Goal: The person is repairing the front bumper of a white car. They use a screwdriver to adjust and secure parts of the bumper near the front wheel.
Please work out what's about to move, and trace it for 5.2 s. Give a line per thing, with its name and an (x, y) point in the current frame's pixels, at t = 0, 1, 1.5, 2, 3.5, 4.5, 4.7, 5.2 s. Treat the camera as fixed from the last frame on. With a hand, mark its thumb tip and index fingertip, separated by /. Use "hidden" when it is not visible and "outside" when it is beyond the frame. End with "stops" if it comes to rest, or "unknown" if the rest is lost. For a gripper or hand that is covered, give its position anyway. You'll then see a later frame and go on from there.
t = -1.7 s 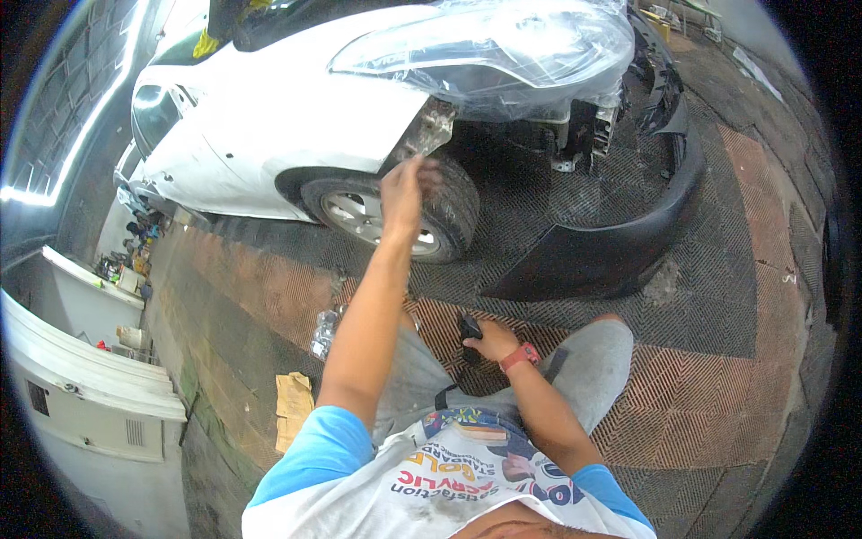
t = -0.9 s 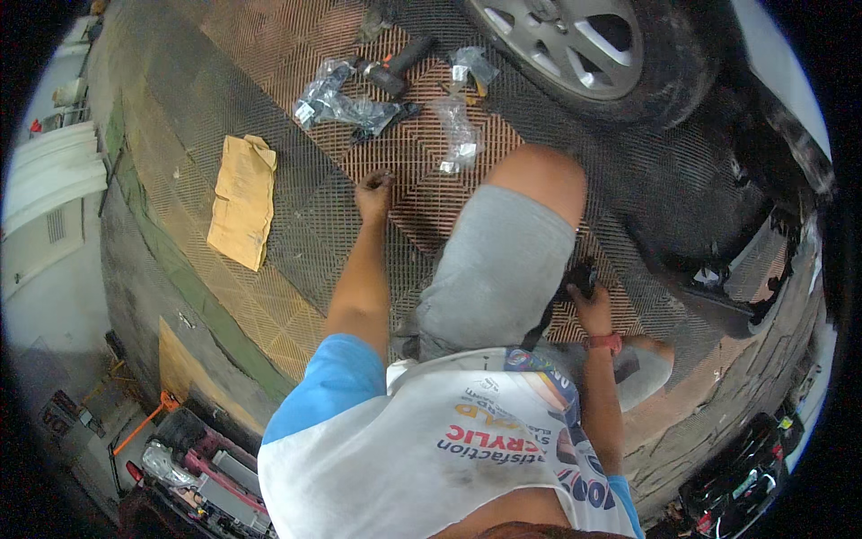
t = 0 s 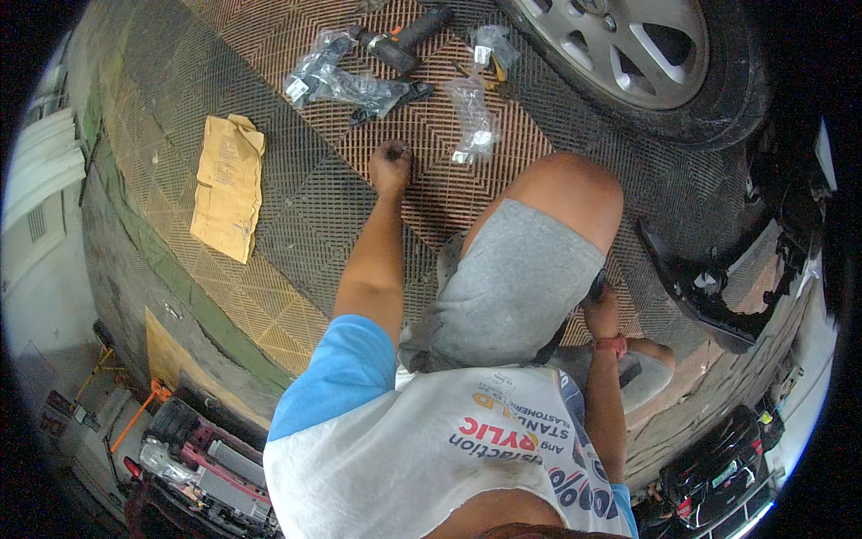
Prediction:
black plastic bumper bracket: (597, 286) (772, 234) (806, 211) (813, 207) (816, 177) (805, 225) (784, 261) (768, 205)
left hand: (405, 156)/(399, 147) (686, 136)/(665, 96) (775, 160)/(766, 123) (788, 169)/(777, 119) (790, 144)/(780, 117) (777, 103)/(788, 137) (802, 141)/(797, 160) (800, 130)/(765, 127)
right hand: (582, 294)/(588, 279) (777, 261)/(783, 251) (812, 240)/(826, 255) unknown

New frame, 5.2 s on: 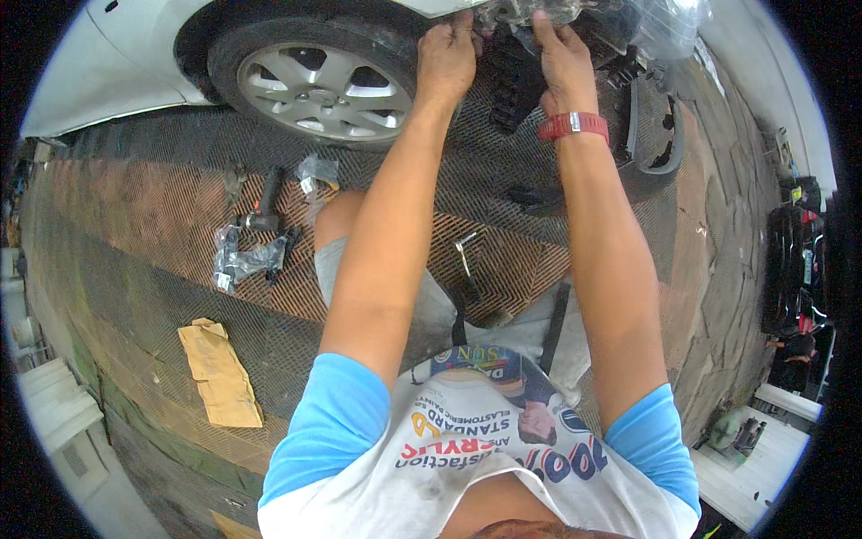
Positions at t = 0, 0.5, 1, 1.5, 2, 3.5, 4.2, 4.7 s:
black plastic bumper bracket: (513, 81) (512, 92) (518, 98) (551, 88) (517, 95) (529, 21) (533, 21) (527, 26)
left hand: (464, 11)/(463, 43) (468, 9)/(463, 35) (448, 25)/(465, 25) (453, 101)/(460, 73) (455, 95)/(430, 50) (489, 32)/(473, 25) (492, 37)/(476, 18) (477, 34)/(453, 35)
right hand: (535, 13)/(534, 16) (506, 13)/outside (529, 28)/(529, 45) (635, 63)/(595, 60) (651, 123)/(593, 93) (573, 18)/(629, 23) (494, 28)/(551, 26) (490, 16)/(561, 15)

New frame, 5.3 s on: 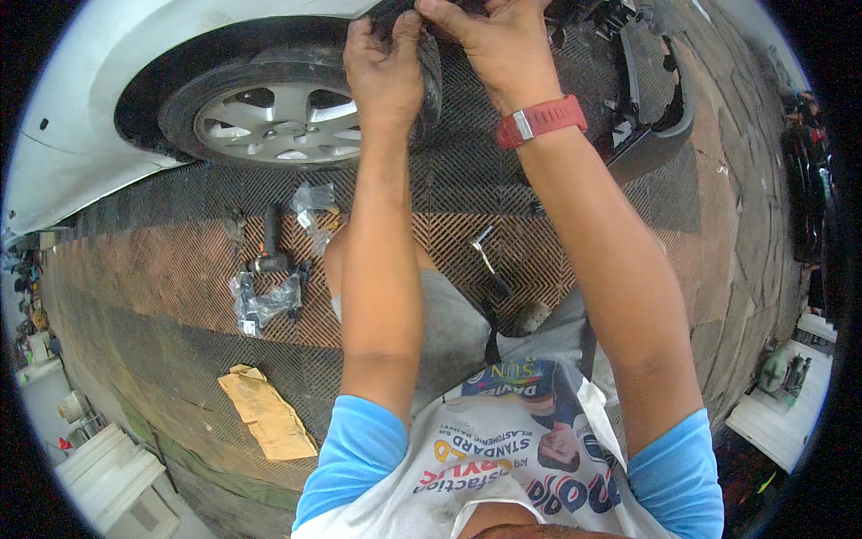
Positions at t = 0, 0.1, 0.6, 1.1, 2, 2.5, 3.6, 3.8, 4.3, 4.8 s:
black plastic bumper bracket: (401, 11) (404, 11) outside outside outside outside outside outside outside outside
left hand: (409, 16)/(393, 21) (408, 15)/(392, 25) (394, 17)/(387, 0) (367, 16)/outside outside/(347, 11) (383, 26)/(384, 5) (424, 31)/(386, 22) (433, 28)/(399, 14) (425, 18)/(425, 18) (413, 19)/(408, 21)
right hand: outside outside outside outside outside outside outside outside (438, 12)/outside (428, 18)/(470, 10)

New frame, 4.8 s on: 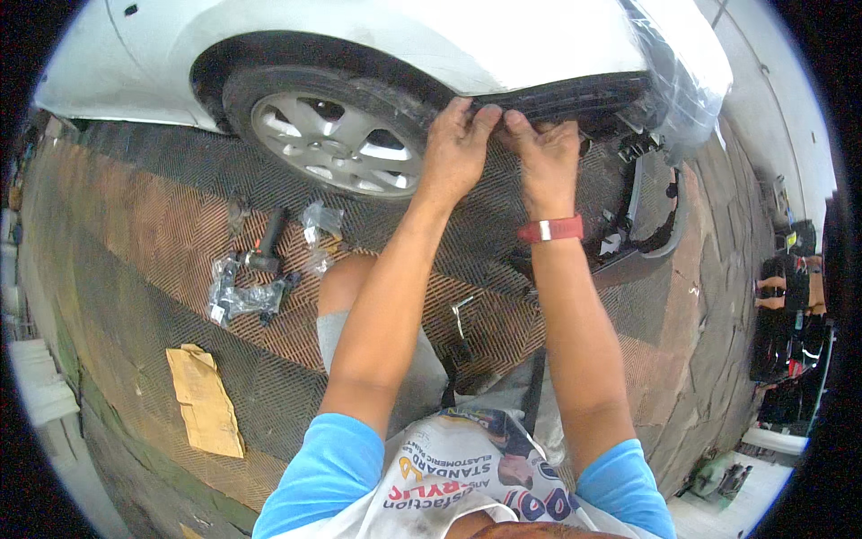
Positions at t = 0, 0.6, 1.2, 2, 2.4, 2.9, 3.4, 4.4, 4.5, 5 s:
black plastic bumper bracket: (559, 98) (546, 95) (546, 91) (545, 91) (529, 91) (540, 99) (540, 88) (550, 100) (553, 103) (564, 100)
left hand: (494, 108)/(486, 105) (479, 104)/(472, 89) (468, 99)/(461, 87) (459, 91)/(463, 93) (446, 93)/(451, 95) (452, 99)/(450, 93) (462, 94)/(454, 95) (472, 103)/(471, 97) (474, 103)/(472, 97) (484, 97)/(480, 93)
right hand: (505, 113)/(536, 116) (515, 111)/(542, 115) (573, 73)/(604, 106) (577, 71)/(610, 92) (566, 75)/(596, 94) (594, 80)/(587, 103) (535, 79)/(590, 114) (526, 88)/(555, 112) (528, 89)/(553, 109) (541, 83)/(550, 96)

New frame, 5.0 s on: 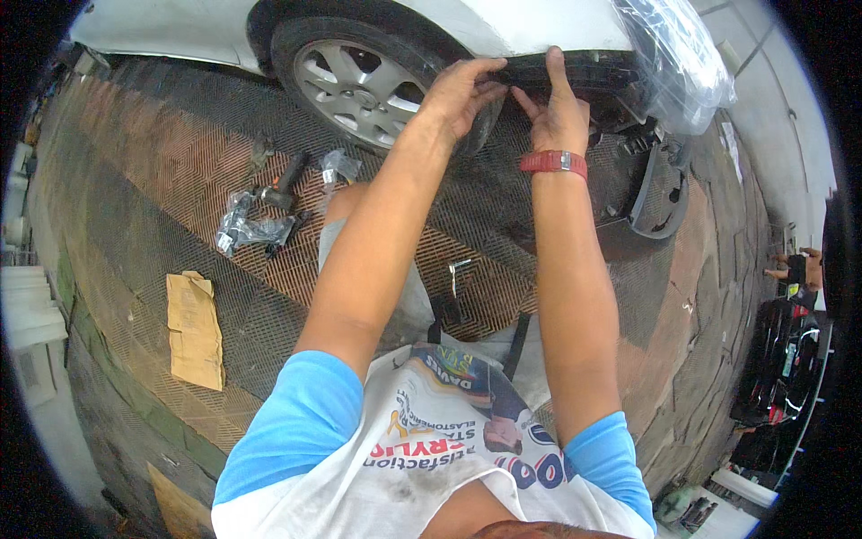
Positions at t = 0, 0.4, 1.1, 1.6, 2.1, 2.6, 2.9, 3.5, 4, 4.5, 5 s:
left hand: (497, 60)/(495, 59) (500, 64)/(497, 63) (492, 56)/(492, 60) (488, 60)/(492, 63) (467, 72)/(465, 71) (383, 221)/(365, 197) (288, 238)/(284, 237) (355, 267)/(346, 258) (317, 288)/(310, 281) (337, 331)/(318, 321) (583, 391)/(563, 375)
right hand: (545, 53)/(556, 70) (546, 58)/(544, 64) (520, 61)/(534, 81) (511, 63)/(546, 88) (520, 59)/(529, 67) (442, 219)/(462, 209) (446, 296)/(467, 278) (446, 315)/(451, 306) (438, 337)/(434, 307) (626, 446)/(619, 445) (671, 452)/(665, 453)

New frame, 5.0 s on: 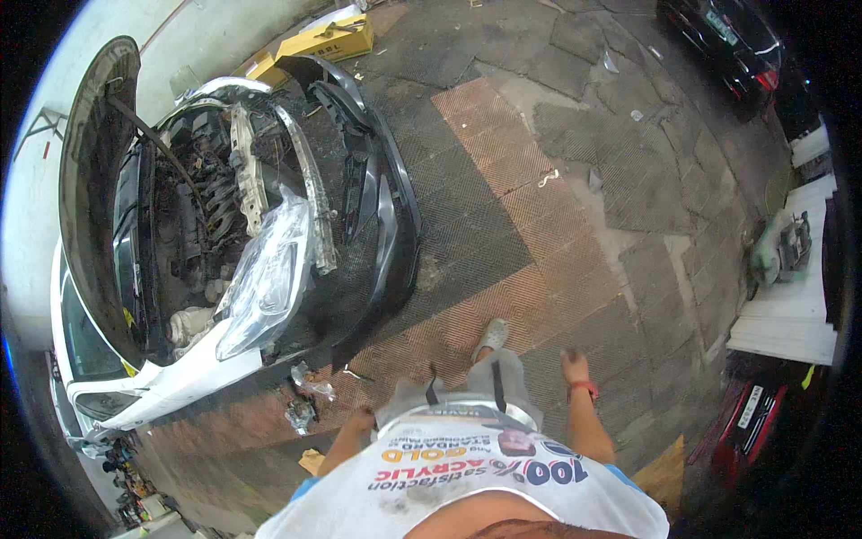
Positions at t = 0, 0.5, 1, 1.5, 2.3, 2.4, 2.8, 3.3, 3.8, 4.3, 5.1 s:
metal locking pliers: hidden hidden hidden (355, 25) (355, 25) (355, 25) (359, 29) (377, 24) (426, 33) (551, 100) (616, 302)
screwdriver: hidden hidden hidden hidden (365, 22) (365, 22) (365, 27) (382, 26) (417, 24) (414, 103) (410, 284)
left hand: (372, 410)/(370, 406) (391, 291)/(386, 294) (358, 178)/(355, 185) (372, 121)/(371, 130) (358, 41)/(359, 51) (397, 29)/(396, 38) (393, 16)/(400, 23) (388, 8)/(392, 15) (426, 39)/(425, 44) (543, 100)/(552, 104) (610, 290)/(611, 278)
right hand: (560, 355)/(571, 349) (542, 167)/(546, 161) (576, 192)/(582, 194) (463, 9)/(470, 10) (379, 18)/(383, 17) (373, 24)/(376, 21) (371, 35)/(372, 29) (391, 22)/(392, 25) (418, 20)/(422, 26) (381, 52)/(374, 54) (417, 273)/(410, 270)

